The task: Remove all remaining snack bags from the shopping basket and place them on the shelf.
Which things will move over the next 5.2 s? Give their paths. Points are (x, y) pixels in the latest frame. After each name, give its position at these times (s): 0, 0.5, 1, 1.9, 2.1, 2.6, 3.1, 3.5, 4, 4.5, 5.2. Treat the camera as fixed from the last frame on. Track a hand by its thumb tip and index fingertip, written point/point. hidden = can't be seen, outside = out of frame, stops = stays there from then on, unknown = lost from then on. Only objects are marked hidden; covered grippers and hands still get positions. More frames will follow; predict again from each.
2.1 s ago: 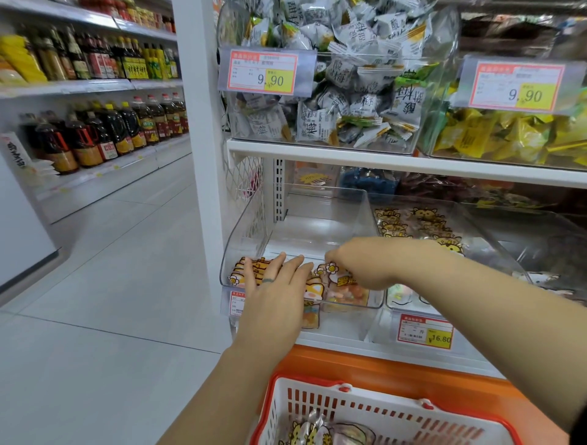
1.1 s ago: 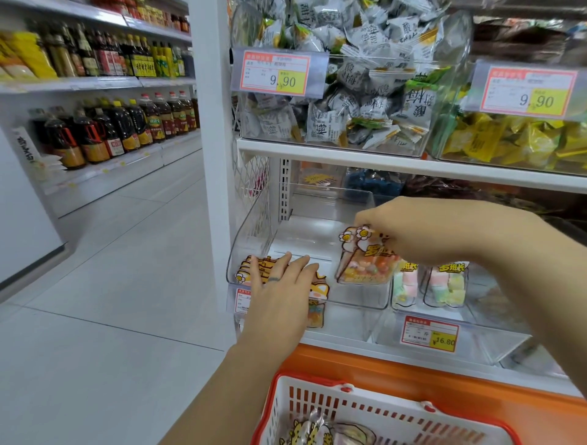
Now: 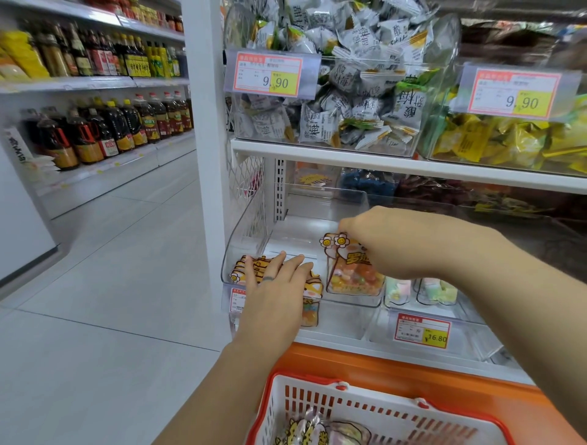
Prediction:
orange hamster gummy bag: (353, 269) (348, 279) (340, 307) stops
left hand: (295, 285)/(309, 250) (290, 287)/(312, 255) (284, 282)/(312, 256) (277, 293)/(310, 259) (269, 305)/(304, 270) (342, 395)/(363, 366) outside outside outside outside outside
right hand: (374, 243)/(345, 240) (368, 268)/(345, 261) (356, 294)/(346, 291) (378, 279)/(351, 284) (354, 291)/(341, 267) (399, 387)/(382, 376) outside outside outside outside outside

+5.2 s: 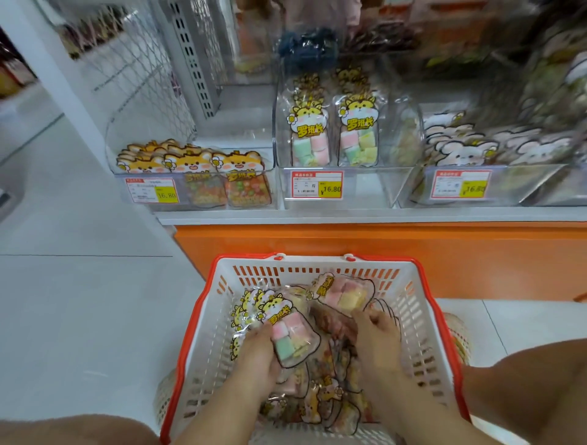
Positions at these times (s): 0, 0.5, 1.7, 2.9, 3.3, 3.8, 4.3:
pastel marshmallow bag: (287, 330) (300, 277) (336, 114) (310, 149) stops
pastel marshmallow bag: (342, 294) (306, 284) (339, 115) (310, 144) (311, 135) stops
left hand: (270, 326)/(282, 329) (287, 266)/(298, 266) (290, 165)/(291, 125) (281, 191)/(285, 181) (281, 192)/(286, 180) (280, 203)/(290, 183) (294, 354)/(299, 333)
right hand: (352, 313)/(354, 326) (300, 322)/(323, 352) (353, 110)/(348, 84) (310, 157)/(329, 117) (306, 165)/(330, 112) (320, 174)/(319, 141) (384, 321)/(382, 315)

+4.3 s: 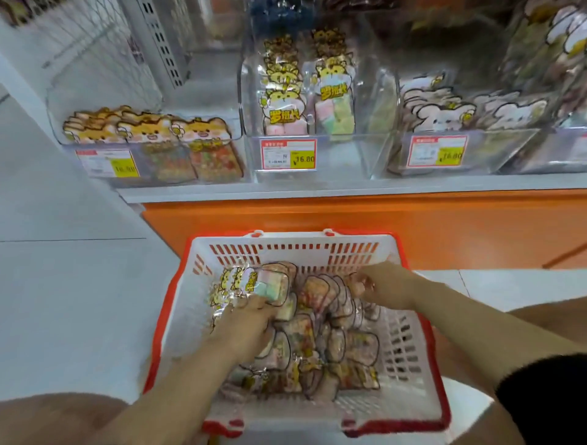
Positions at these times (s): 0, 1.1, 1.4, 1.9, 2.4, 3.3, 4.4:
bunch of orange hamster gummy bags: (315, 295) (312, 285) (320, 284) (277, 247) (280, 257) (253, 256) (272, 263)
left hand: (275, 330)/(279, 310) (263, 328)/(268, 307) (298, 325)/(291, 333) (273, 236)/(297, 250) (270, 256)/(276, 236) (239, 255)/(260, 245) (249, 229)/(272, 241)
right hand: (362, 294)/(361, 288) (339, 299)/(345, 296) (343, 287)/(352, 290) (299, 282)/(292, 268) (307, 215)/(290, 244) (380, 162)/(386, 196) (280, 255)/(286, 241)

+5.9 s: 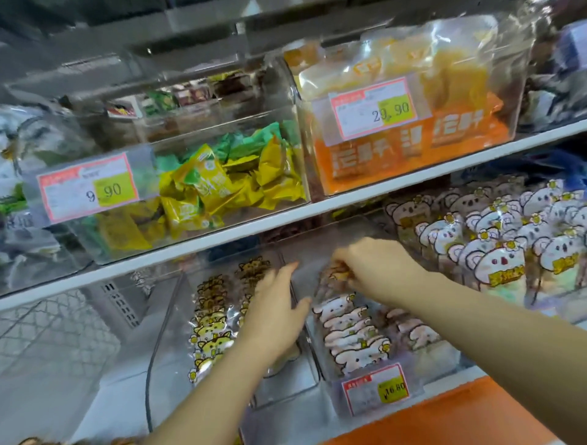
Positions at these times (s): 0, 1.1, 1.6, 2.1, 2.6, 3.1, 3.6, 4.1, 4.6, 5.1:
bunch of orange hamster gummy bags: (336, 280) (321, 288) (285, 281) outside outside (18, 429) (12, 438) outside outside outside
left hand: (310, 296)/(299, 257) (311, 291)/(300, 263) (191, 328)/(200, 301) (22, 440)/(38, 416) outside outside outside outside outside outside
right hand: (349, 275)/(335, 263) (334, 290)/(330, 286) (340, 284)/(295, 266) (152, 400)/(119, 385) (79, 377)/(66, 360) (78, 410)/(87, 400) (94, 414)/(92, 413) (40, 404)/(90, 408) (21, 415)/(104, 407) (53, 404)/(107, 410)

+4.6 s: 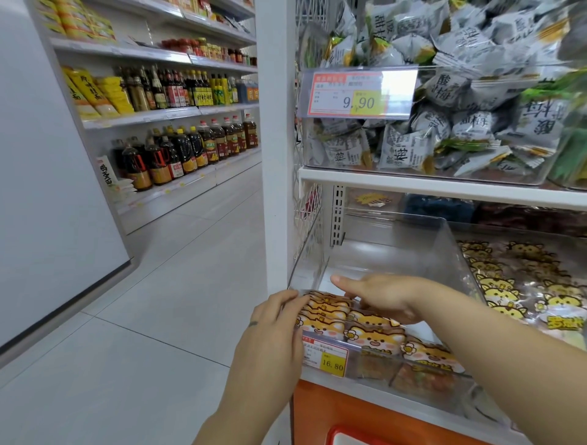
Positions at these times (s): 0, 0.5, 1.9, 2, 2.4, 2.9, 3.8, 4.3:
left hand: (302, 318)/(311, 280) (304, 317)/(310, 280) outside outside outside outside outside outside
right hand: (328, 276)/(345, 301) (336, 279)/(348, 304) outside outside outside outside outside outside

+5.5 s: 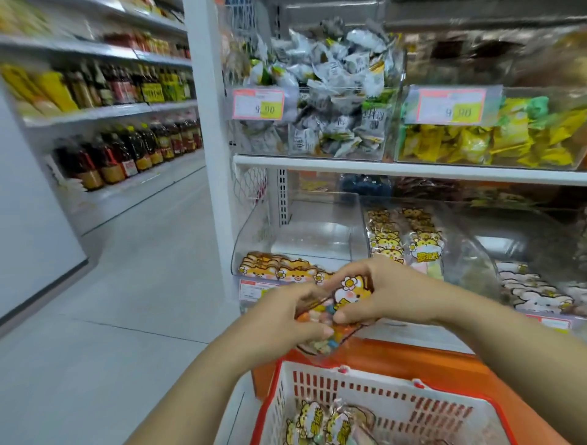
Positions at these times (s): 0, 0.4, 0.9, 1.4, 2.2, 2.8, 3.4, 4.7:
orange hamster gummy bag: (332, 317) (300, 227) (274, 248) (270, 256) (274, 259) (272, 260) (269, 252) (266, 247)
orange hamster gummy bag: (338, 313) (301, 222) (274, 244) (269, 252) (275, 255) (273, 256) (269, 247) (266, 240)
left hand: (333, 329)/(338, 294) (267, 262)/(258, 236) (267, 285)/(268, 261) (268, 285)/(269, 268) (269, 281)/(269, 265) (269, 283)/(271, 266) (272, 300)/(274, 280) (271, 287)/(272, 271)
right hand: (331, 317)/(320, 293) (307, 230)/(297, 222) (278, 254)/(278, 247) (266, 255)/(268, 249) (290, 271)/(273, 256) (294, 272)/(272, 256) (289, 276)/(275, 267) (261, 249)/(260, 249)

